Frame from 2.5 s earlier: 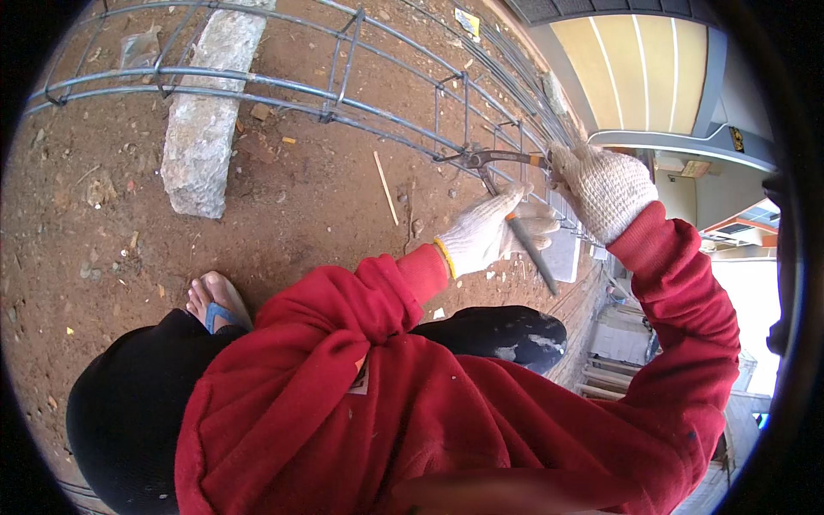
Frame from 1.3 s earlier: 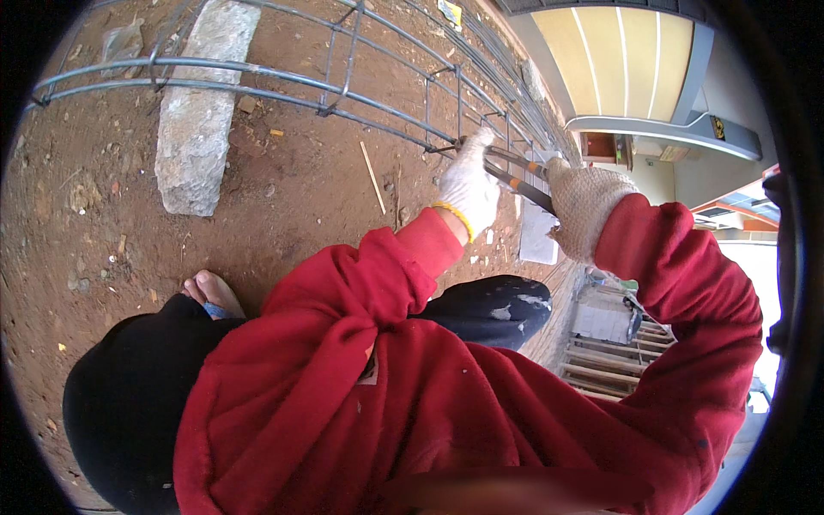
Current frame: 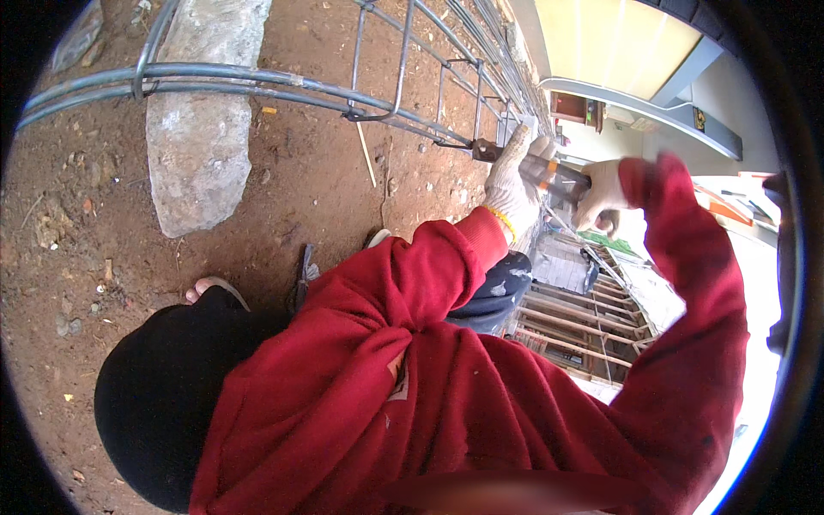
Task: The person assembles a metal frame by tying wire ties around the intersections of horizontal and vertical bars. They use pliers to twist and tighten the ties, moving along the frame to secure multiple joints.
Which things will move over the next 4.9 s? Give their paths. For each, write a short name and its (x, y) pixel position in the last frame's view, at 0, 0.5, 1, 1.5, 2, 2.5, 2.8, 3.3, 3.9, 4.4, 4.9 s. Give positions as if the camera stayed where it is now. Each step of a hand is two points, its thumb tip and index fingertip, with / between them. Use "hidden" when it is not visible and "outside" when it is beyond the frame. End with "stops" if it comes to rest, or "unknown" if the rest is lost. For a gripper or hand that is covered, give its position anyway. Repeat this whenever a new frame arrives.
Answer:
pliers with gray and orange handles: (538, 169) (535, 193) (456, 209) (338, 183) (307, 175) stops
thin wire tie: (455, 144) (456, 145) (413, 135) (413, 135) (413, 135) (413, 135) hidden hidden hidden hidden hidden
thin wire tie: hidden hidden hidden hidden hidden (273, 219) (293, 133) (362, 88) (356, 121) (359, 126) (367, 105)
left hand: (516, 130)/(531, 136) (525, 153)/(530, 165) (458, 204)/(441, 223) (353, 202)/(354, 205) (354, 261)/(353, 264) (287, 228)/(272, 230) (293, 159)/(283, 165) (350, 116)/(338, 86) (336, 122)/(333, 112) (361, 123)/(342, 111) (365, 114)/(351, 115)
right hand: (578, 224)/(584, 222) (552, 249)/(553, 254) (480, 214)/(475, 212) (368, 194)/(363, 193) (416, 218)/(397, 201) (434, 220)/(430, 203) (465, 175)/(476, 147) (391, 41)/(378, 39) (397, 176)/(385, 153) (380, 168)/(373, 133) (392, 94)/(378, 81)

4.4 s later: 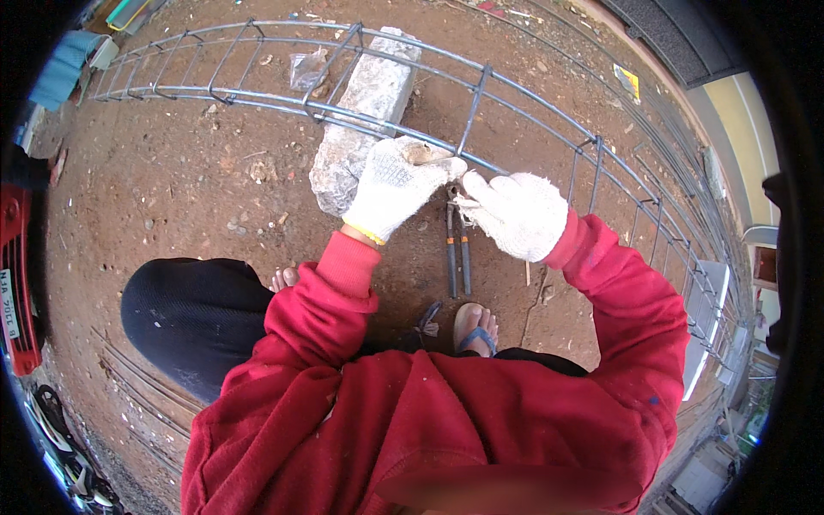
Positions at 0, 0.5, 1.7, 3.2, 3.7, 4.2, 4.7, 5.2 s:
thin wire tie: (457, 174) (459, 156) (458, 158) (459, 129) (453, 130) (444, 140) (439, 150) (442, 175)
left hand: (456, 170)/(450, 163) (458, 163)/(448, 162) (455, 166)/(448, 162) (519, 98)/(520, 91) (472, 117)/(483, 91) (426, 142)/(429, 135) (480, 135)/(479, 122) (394, 246)/(381, 245)
right hand: (472, 215)/(468, 182) (499, 158)/(494, 151) (464, 172)/(461, 161) (499, 133)/(488, 100) (473, 108)/(456, 100) (489, 135)/(482, 124) (395, 224)/(400, 214) (453, 276)/(469, 268)

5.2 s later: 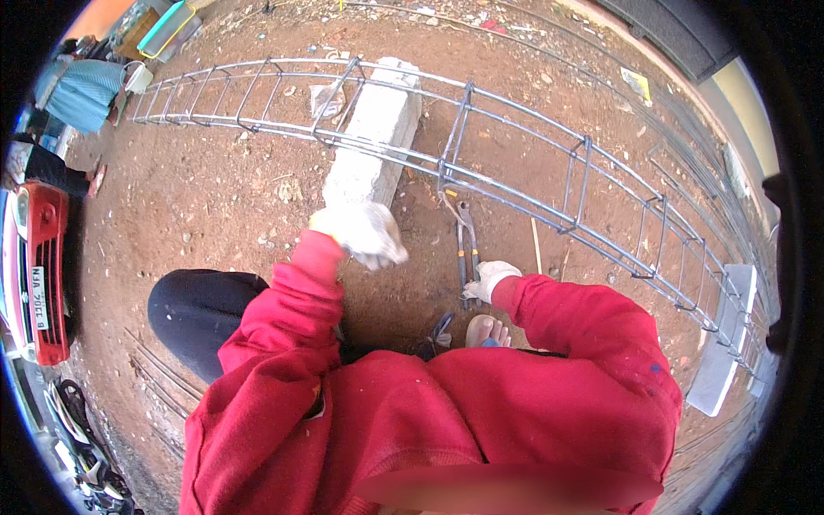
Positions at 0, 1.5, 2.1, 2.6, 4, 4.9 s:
pliers with gray and orange handles: (467, 251) (519, 144) (470, 128) (527, 155) (545, 209) (488, 279)
thin wire tie: (444, 189) (463, 174) (442, 175) (450, 176) (427, 168) (446, 178)
left hand: (400, 256)/(391, 256) (550, 164)/(600, 173) (493, 139)/(551, 131) (532, 196)/(570, 190) (506, 136)/(536, 141) (457, 247)/(465, 243)
right hand: (468, 289)/(485, 282) (537, 86)/(517, 62) (549, 82)/(428, 37) (602, 188)/(624, 173) (591, 289)/(629, 249) (519, 305)/(500, 304)

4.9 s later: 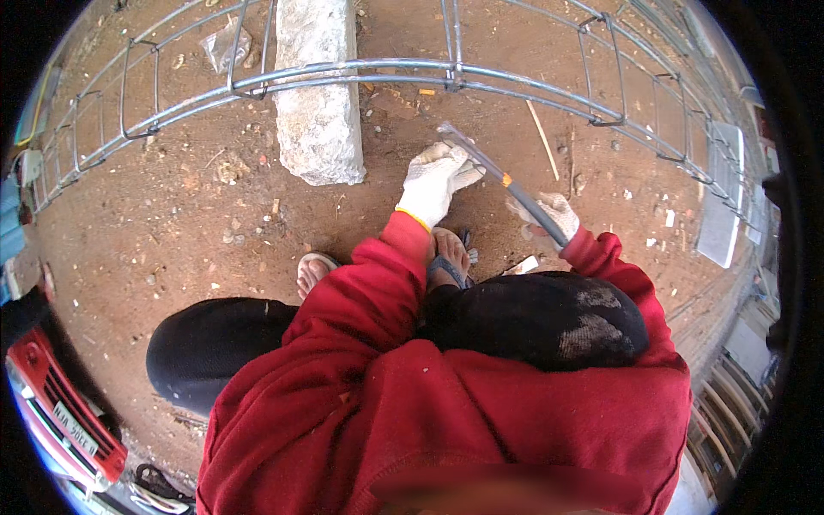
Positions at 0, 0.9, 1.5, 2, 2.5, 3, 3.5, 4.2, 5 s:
pliers with gray and orange handles: (503, 179) (489, 190) (477, 199) (497, 199) stops
thin wire tie: hidden (441, 180) (445, 121) (465, 164) (479, 167) (460, 142) (486, 160) (492, 173) (470, 185)
left hand: (459, 154)/(465, 146) (439, 169)/(443, 171) (438, 126)/(439, 126) (470, 167)/(473, 173) (457, 160)/(458, 170) (441, 168)/(437, 168) (476, 184)/(478, 183) (466, 174)/(473, 161) (470, 208)/(479, 205)
right hand: (542, 197)/(519, 200) (501, 213)/(492, 231) (494, 208)/(469, 236) (513, 165)/(487, 148) (503, 147)/(497, 135) (496, 156)/(506, 128) (503, 157)/(499, 142) (523, 182)/(530, 154) (488, 171)/(491, 147)

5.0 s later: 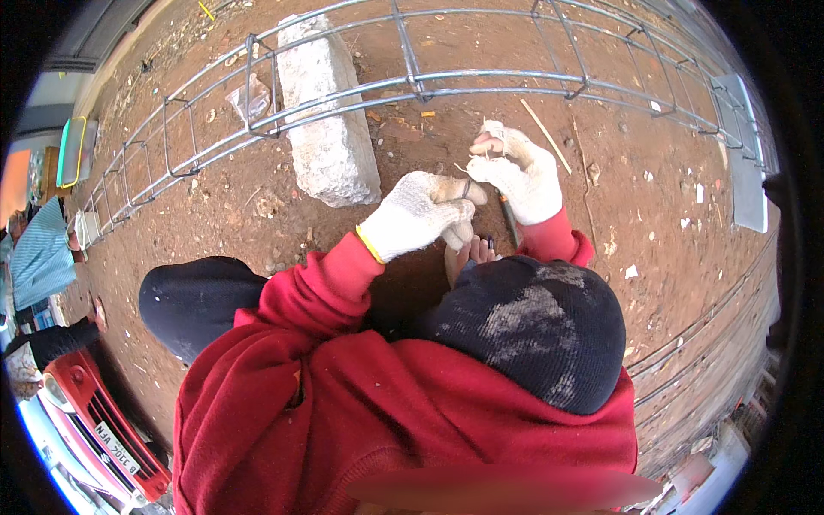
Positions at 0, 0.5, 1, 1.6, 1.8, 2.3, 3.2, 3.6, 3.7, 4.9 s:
thin wire tie: (466, 184) (467, 161) (475, 170) (262, 187) (259, 124) (275, 136) (276, 128) (271, 135) (272, 134) (270, 124)
left hand: (469, 205)/(481, 202) (456, 179)/(487, 187) (452, 187)/(471, 180) (266, 184)/(273, 180) (268, 142)/(273, 137) (259, 136)/(274, 123) (269, 141)/(265, 134) (275, 135)/(283, 131) (277, 135)/(285, 127) (285, 140)/(288, 135)
right hand: (478, 167)/(478, 146) (500, 165)/(490, 152) (490, 172)/(497, 146) (402, 154)/(386, 127) (307, 70)/(327, 47) (262, 94)/(262, 82) (259, 82)/(252, 80) (261, 106)/(258, 92) (264, 101)/(258, 85) (241, 119)/(249, 89)

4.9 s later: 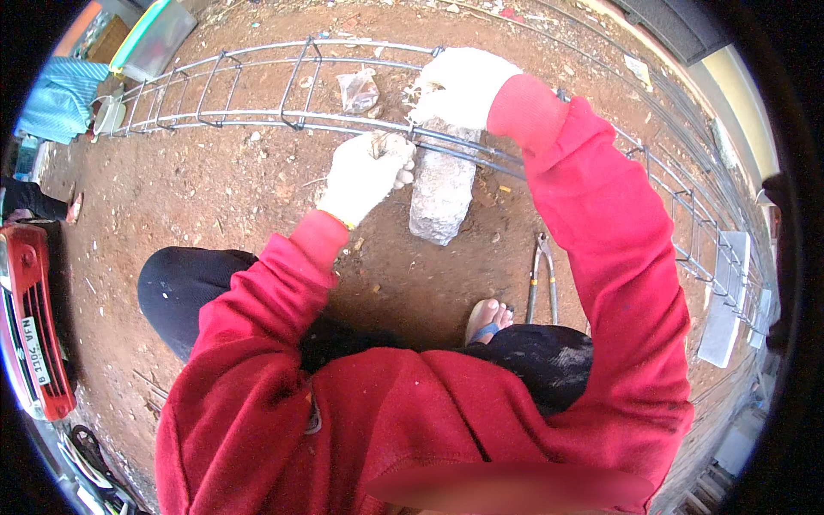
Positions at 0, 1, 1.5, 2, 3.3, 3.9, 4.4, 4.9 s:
left hand: (406, 152)/(407, 149) (412, 152)/(409, 141) (419, 139)/(414, 123) (411, 146)/(405, 124) (411, 149)/(402, 129) (389, 154)/(377, 149) (397, 156)/(409, 160) (393, 142)/(376, 126)
right hand: (410, 115)/(419, 92) (414, 126)/(434, 104) (420, 120)/(429, 105) (421, 121)/(427, 104) (422, 123)/(419, 104) (425, 130)/(422, 105) (420, 124)/(427, 110) (421, 107)/(425, 93)

